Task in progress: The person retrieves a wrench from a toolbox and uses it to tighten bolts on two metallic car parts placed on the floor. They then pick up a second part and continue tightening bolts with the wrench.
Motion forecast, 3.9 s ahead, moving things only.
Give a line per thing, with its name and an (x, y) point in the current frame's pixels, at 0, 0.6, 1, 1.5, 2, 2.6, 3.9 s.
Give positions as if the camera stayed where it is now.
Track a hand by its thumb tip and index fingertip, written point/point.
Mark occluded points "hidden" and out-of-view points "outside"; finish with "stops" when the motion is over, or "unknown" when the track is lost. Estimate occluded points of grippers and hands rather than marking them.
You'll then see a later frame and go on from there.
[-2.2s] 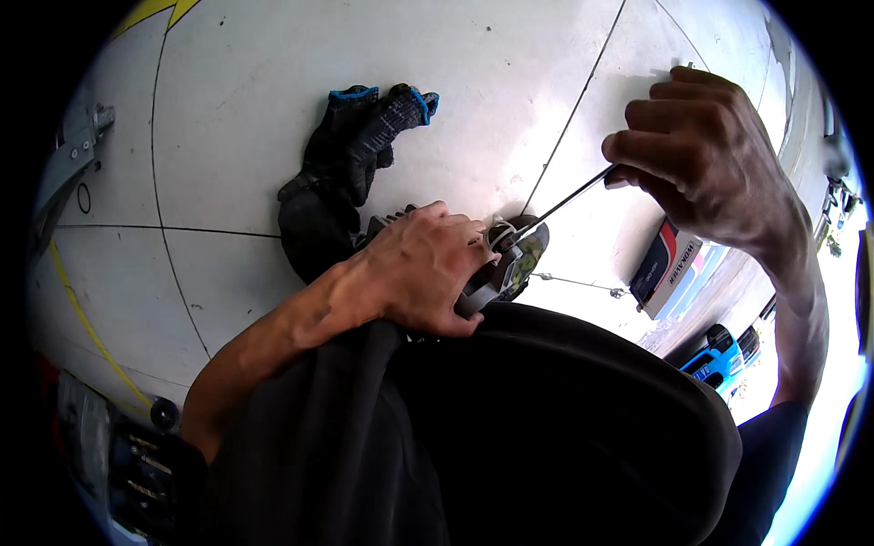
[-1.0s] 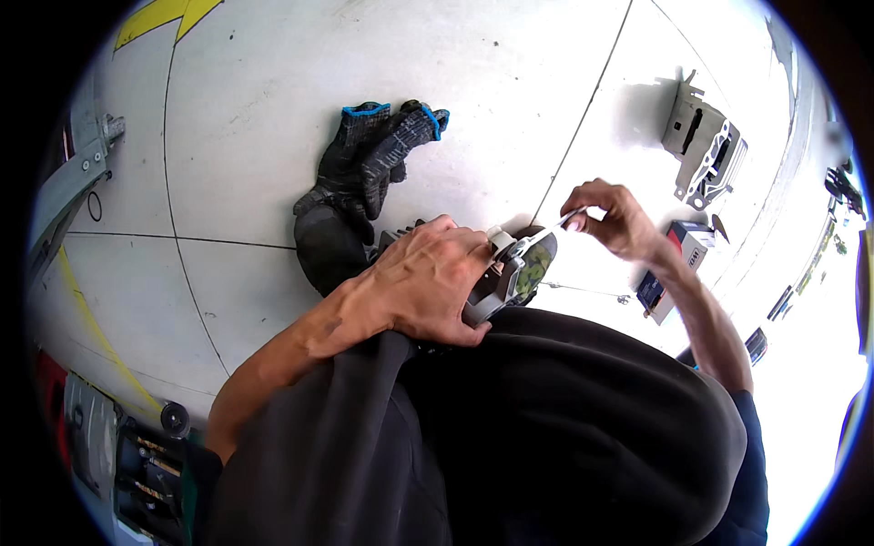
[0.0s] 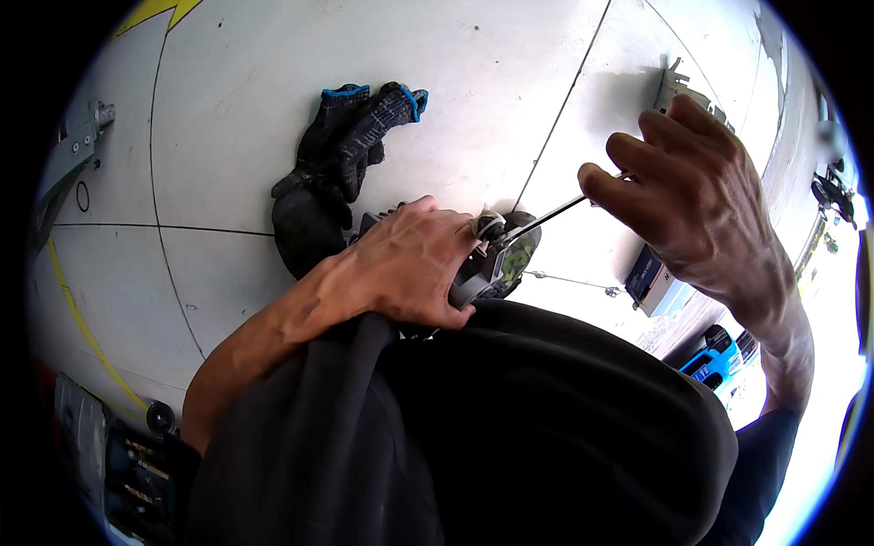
silver combination wrench: (557, 212) (554, 184) (524, 217) (456, 239) (589, 207) (544, 156) (585, 179)
worn dark gray engine mount: (464, 278) (463, 281) (449, 279) (410, 254) (453, 222) (417, 238) (425, 237)
left hand: (464, 307)/(470, 246) (465, 307)/(469, 248) (456, 306)/(455, 248) (410, 292)/(426, 221) (474, 255)/(466, 187) (490, 244)/(483, 207) (479, 273)/(484, 198)
right hand: (614, 181)/(613, 175) (599, 154)/(608, 158) (540, 218)/(533, 222) (470, 245)/(454, 261) (627, 220)/(631, 211) (593, 114)/(624, 126) (642, 174)/(648, 156)

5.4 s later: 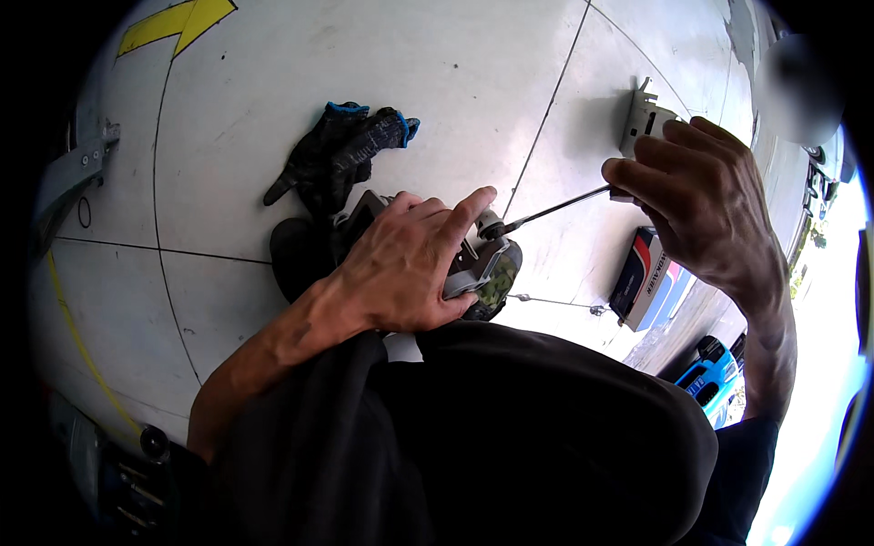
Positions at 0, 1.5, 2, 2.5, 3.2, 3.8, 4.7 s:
silver combination wrench: (565, 203) (559, 193) (518, 201) (509, 252) (579, 191) (515, 210) (548, 210)
worn dark gray engine mount: (417, 262) (407, 261) (399, 264) (402, 260) (406, 256) (413, 258) (402, 252)
left hand: (462, 291)/(493, 186) (457, 289)/(488, 180) (463, 289)/(484, 178) (456, 292)/(480, 170) (465, 288)/(495, 175) (472, 296)/(503, 178) (463, 287)/(482, 163)
right hand: (624, 188)/(628, 182) (641, 168)/(623, 161) (592, 171)/(597, 169) (483, 265)/(471, 264) (639, 186)/(660, 160) (606, 152)/(644, 175) (561, 207)/(556, 204)

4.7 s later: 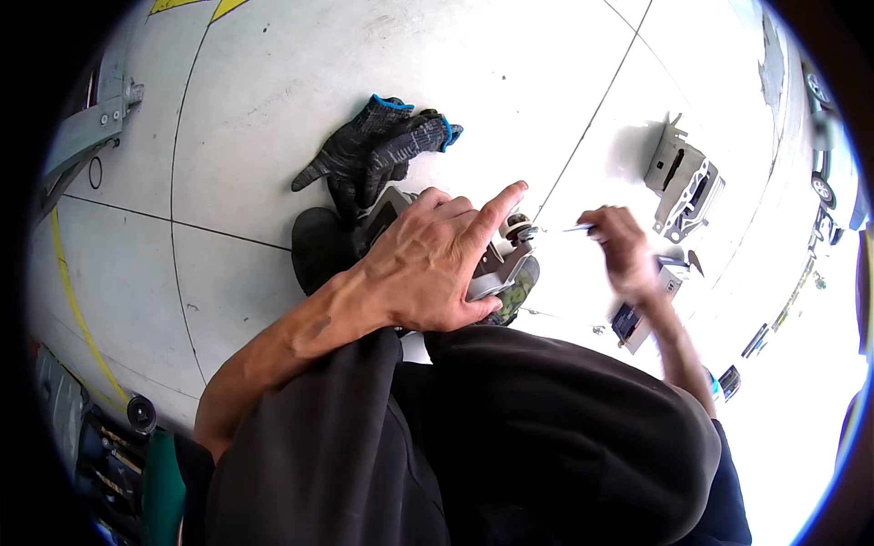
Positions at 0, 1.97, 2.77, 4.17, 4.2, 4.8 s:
silver combination wrench: (571, 229) (605, 296) hidden (617, 251) (614, 253) (563, 251)
worn dark gray engine mount: (430, 258) (437, 249) (448, 258) (441, 276) stops
small bolt with white clip: (518, 228) (518, 228) (518, 228) (548, 255) (549, 257) (550, 266)
left hand: (484, 298)/(520, 181) (483, 307)/(556, 226) (486, 320)/(549, 241) (520, 249)/(528, 226) (525, 245)/(532, 227) (557, 240)/(524, 249)
right hand: (584, 228)/(579, 225) (648, 307)/(656, 293) (654, 253)/(670, 281) (643, 277)/(646, 271) (648, 272)/(651, 268) (640, 228)/(649, 238)

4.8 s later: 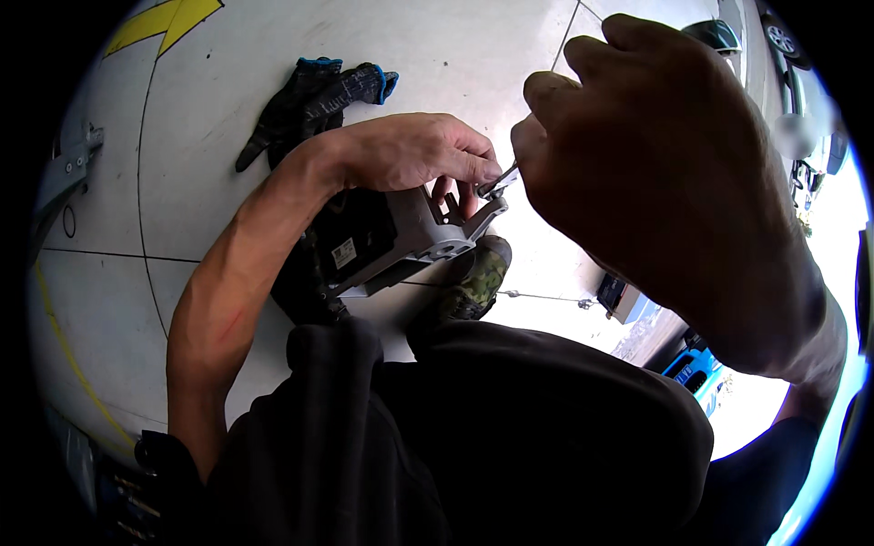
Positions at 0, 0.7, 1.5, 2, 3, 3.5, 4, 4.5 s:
silver combination wrench: (507, 177) (546, 175) (547, 151) (542, 154) (521, 137) (488, 138) (502, 182) (538, 191)
worn dark gray engine mount: (393, 236) (386, 235) (394, 224) (389, 225) (386, 221) (387, 223) (376, 230) (385, 236)
small bolt with white clip: (486, 187) (485, 185) (485, 169) (486, 162) (474, 153) (470, 150) (469, 160) (471, 178)
left hand: (506, 175)/(478, 198) (504, 162)/(486, 186) (505, 152)/(476, 180) (494, 138)/(467, 173) (470, 151)/(474, 145) (471, 146)/(469, 147) (465, 139)/(460, 152) (481, 162)/(455, 172)
right hand: (591, 137)/(602, 141) (581, 175)/(584, 178) (616, 136)/(602, 130) (570, 151)/(573, 151) (565, 120)/(568, 113) (527, 107)/(548, 105) (502, 184)/(500, 202) (551, 198)/(552, 204)

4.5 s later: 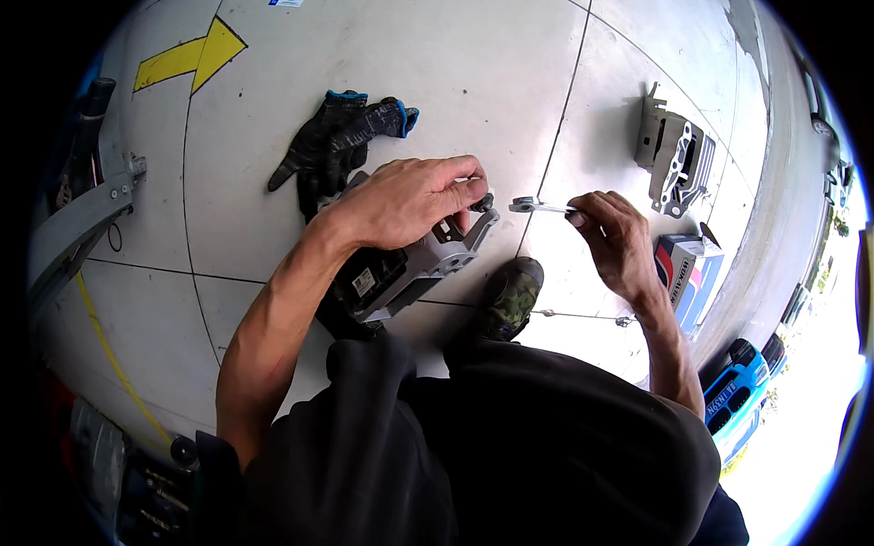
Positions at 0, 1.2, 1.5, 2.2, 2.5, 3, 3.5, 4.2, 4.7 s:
silver combination wrench: (552, 207) (499, 181) (450, 295) (534, 183) (505, 183) (444, 281) (549, 195) (523, 178) (502, 201)
left hand: (487, 185)/(468, 195) (475, 172)/(461, 198) (479, 175)/(475, 187) (468, 209)/(477, 198) (470, 206)/(478, 196) (471, 178)/(481, 181) (467, 207)/(481, 190) (466, 194)/(462, 205) (460, 168)/(480, 166)
right hand: (564, 213)/(567, 219) (531, 171)/(553, 171) (477, 251)/(465, 279) (573, 181)/(578, 176) (536, 150)/(568, 155) (482, 239)/(459, 255) (574, 198)/(590, 195) (555, 166)/(567, 168) (512, 206)/(518, 223)

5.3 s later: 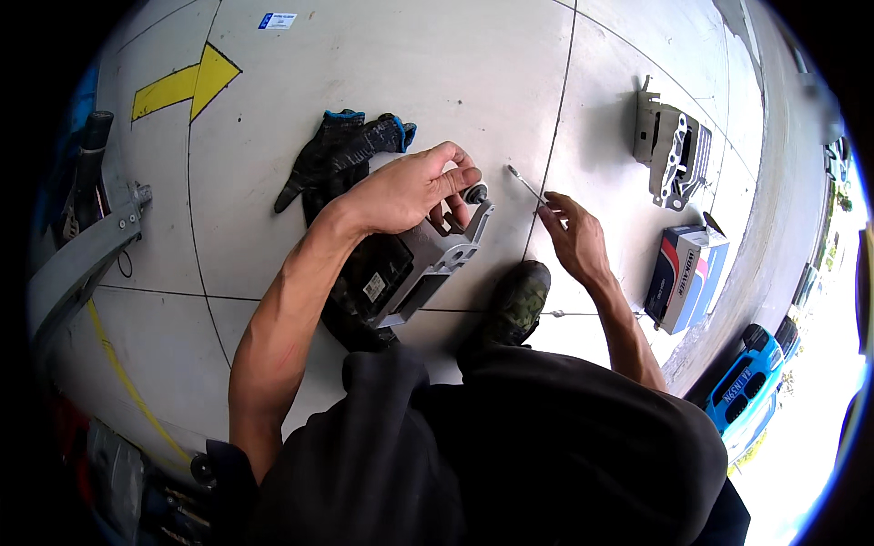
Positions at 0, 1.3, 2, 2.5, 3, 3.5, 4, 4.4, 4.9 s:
silver combination wrench: (533, 190) hidden hidden (488, 193) stops
shiny silver ribbed engine mount: (672, 150) (672, 150) (672, 150) (672, 150) (672, 150) (644, 158) (598, 184) (634, 160) (494, 59)
small bolt with white clip: (475, 192) (465, 184) (459, 180) (453, 178) (534, 119) (684, 135) (643, 180) (662, 195) (594, 166)
left hand: (479, 166)/(470, 178) (468, 151)/(461, 165) (448, 185)/(439, 172) (439, 183)/(434, 163) (426, 178)/(422, 175) (531, 129)/(514, 128) (610, 213)/(554, 156) (624, 177)/(625, 117) (473, 71)/(556, 74)
right hand: (541, 204)/(545, 204) (466, 196)/(462, 189) (455, 182)/(455, 187) (457, 168)/(438, 173) (543, 121)/(529, 108) (681, 135)/(684, 129) (651, 169)/(643, 172) (672, 195)/(661, 189) (593, 170)/(597, 154)

